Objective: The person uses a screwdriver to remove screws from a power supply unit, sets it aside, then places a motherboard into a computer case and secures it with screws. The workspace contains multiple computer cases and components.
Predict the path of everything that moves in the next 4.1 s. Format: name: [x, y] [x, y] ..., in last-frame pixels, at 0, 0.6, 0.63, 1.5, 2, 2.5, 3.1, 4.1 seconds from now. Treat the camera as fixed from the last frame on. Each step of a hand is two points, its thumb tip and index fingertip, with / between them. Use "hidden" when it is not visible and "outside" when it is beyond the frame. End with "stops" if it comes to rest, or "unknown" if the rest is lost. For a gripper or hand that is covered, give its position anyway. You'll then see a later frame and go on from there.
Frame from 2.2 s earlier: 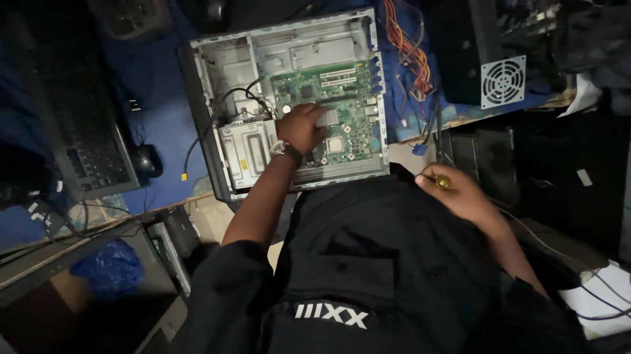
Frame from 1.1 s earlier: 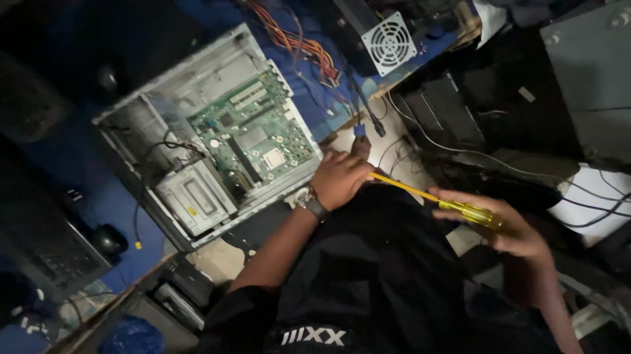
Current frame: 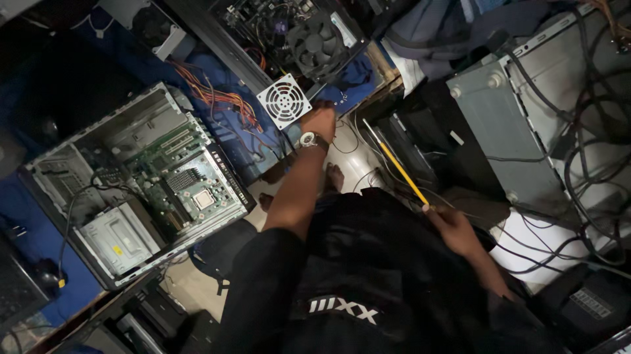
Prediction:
yellow screwdriver: [410, 182] [372, 183] [368, 182] [320, 187] [280, 212] [210, 215] [217, 212] [227, 213]
small silver screw: hidden [292, 152] [288, 153] [231, 183] [239, 204] hidden hidden hidden
left hand: [330, 111]/[330, 104] [285, 155]/[287, 149] [280, 157]/[283, 151] [226, 187]/[229, 179] [232, 206]/[237, 199] [262, 192]/[269, 185] [264, 185]/[273, 178] [266, 188]/[273, 181]
right hand: [427, 210]/[430, 222] [405, 205]/[411, 214] [402, 204]/[408, 213] [353, 203]/[358, 199] [327, 212]/[314, 198] [213, 225]/[209, 203] [214, 222]/[213, 203] [226, 224]/[223, 201]

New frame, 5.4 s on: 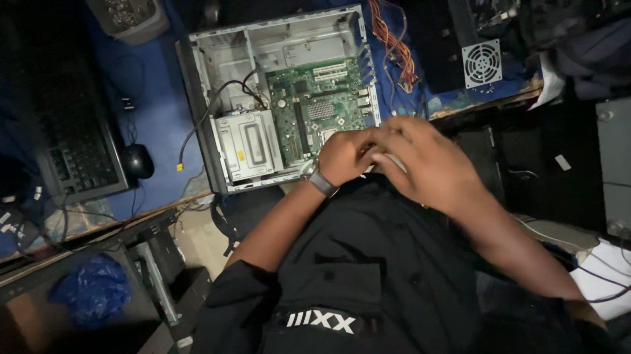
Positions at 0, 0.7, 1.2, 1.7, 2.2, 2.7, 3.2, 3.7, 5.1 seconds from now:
yellow screwdriver: [380, 148] [397, 142] [393, 137] [388, 142] [398, 142] [383, 153] [382, 144] [428, 157] [486, 200]
left hand: [378, 151]/[384, 136] [393, 153]/[405, 131] [390, 147]/[399, 121] [386, 150]/[400, 115] [389, 155]/[403, 121] [395, 162]/[408, 130] [386, 152]/[390, 133] [377, 154]/[386, 146] [437, 98]/[437, 95]
right hand: [376, 157]/[382, 136] [380, 141]/[408, 133] [382, 142]/[403, 129] [390, 151]/[390, 134] [396, 156]/[403, 135] [393, 164]/[391, 141] [394, 157]/[386, 133] [473, 169]/[479, 150] [491, 223]/[483, 219]

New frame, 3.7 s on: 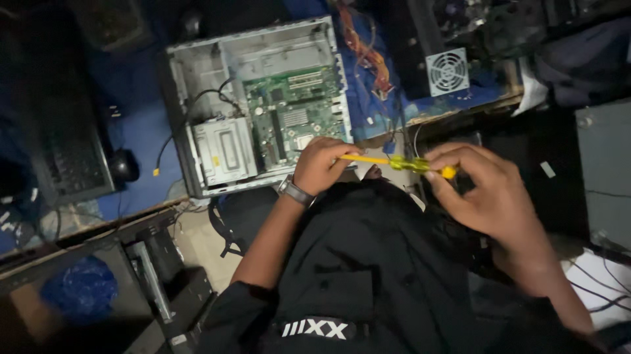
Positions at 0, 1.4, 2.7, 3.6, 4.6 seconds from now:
yellow screwdriver: [394, 163] [474, 206] [408, 164] [377, 177] [310, 153]
small silver screw: hidden hidden [339, 136] [292, 178] hidden
left hand: [351, 160]/[359, 152] [422, 104]/[422, 101] [337, 141]/[336, 131] [288, 182]/[289, 175] [291, 164]/[290, 160]
right hand: [431, 176]/[436, 158] [477, 229]/[471, 226] [429, 183]/[436, 184] [418, 189]/[412, 176] [318, 156]/[307, 140]

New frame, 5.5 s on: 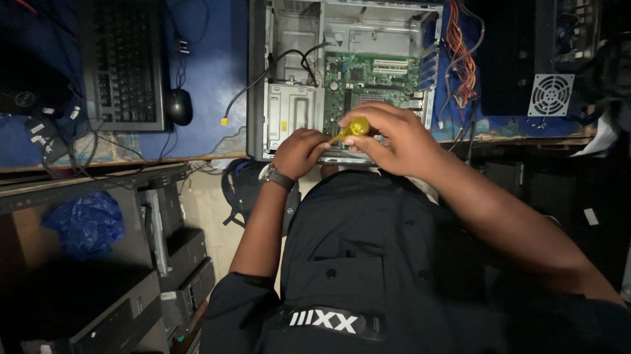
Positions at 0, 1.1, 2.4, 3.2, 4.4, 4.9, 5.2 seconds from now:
yellow screwdriver: [351, 130] [337, 145] [339, 146] [331, 146] [458, 164] [465, 221] [482, 234]
left hand: [327, 146]/[326, 142] [328, 149]/[331, 135] [343, 154]/[344, 130] [337, 154]/[339, 139] [389, 171]/[390, 164] [448, 198]/[451, 197] [481, 150]/[485, 145]
right hand: [349, 141]/[344, 123] [322, 157]/[344, 138] [331, 160]/[356, 141] [320, 150]/[347, 134] [517, 163]/[522, 151] [468, 255]/[471, 242] [478, 258]/[477, 270]

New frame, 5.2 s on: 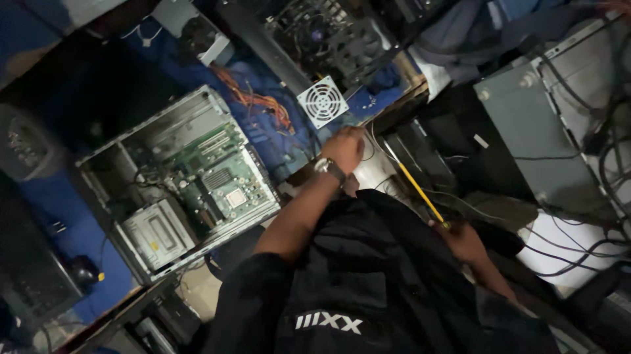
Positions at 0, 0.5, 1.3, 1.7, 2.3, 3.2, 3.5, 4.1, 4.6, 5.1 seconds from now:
yellow screwdriver: [425, 198] [436, 199] [434, 191] [405, 175] [356, 180] [327, 200] [319, 198] [269, 206] [173, 152] [163, 133]
small silver screw: hidden hidden hidden [335, 162] [272, 179] [242, 209] [253, 213] hidden hidden hidden
left hand: [361, 140]/[362, 132] [352, 119]/[353, 110] [366, 136]/[367, 126] [332, 166]/[330, 158] [271, 185]/[268, 175] [238, 216]/[239, 208] [252, 217]/[252, 211] [267, 215]/[268, 207] [206, 151]/[208, 142] [205, 141]/[209, 133]
right hand: [431, 223]/[442, 231] [448, 227]/[442, 223] [448, 218]/[449, 217] [422, 200]/[433, 206] [385, 194]/[395, 196] [363, 194]/[362, 190] [375, 187]/[366, 196] [291, 207]/[278, 185] [168, 169]/[161, 139] [157, 149]/[155, 124]

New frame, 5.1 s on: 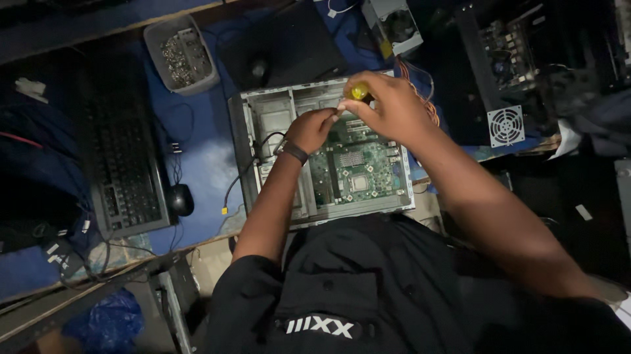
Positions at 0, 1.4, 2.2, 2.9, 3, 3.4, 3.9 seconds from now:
yellow screwdriver: [356, 95] hidden hidden hidden hidden [344, 90] [417, 189]
left hand: [336, 118]/[340, 112] [336, 113]/[338, 107] [345, 101]/[342, 85] [347, 100]/[345, 90] [343, 99]/[341, 88] [347, 100]/[342, 84] [366, 176]/[369, 169]
right hand: [342, 107]/[351, 85] [340, 112]/[335, 92] [336, 100]/[336, 88] [333, 82]/[351, 81] [336, 92]/[347, 82] [337, 98]/[349, 81] [453, 214]/[450, 193]

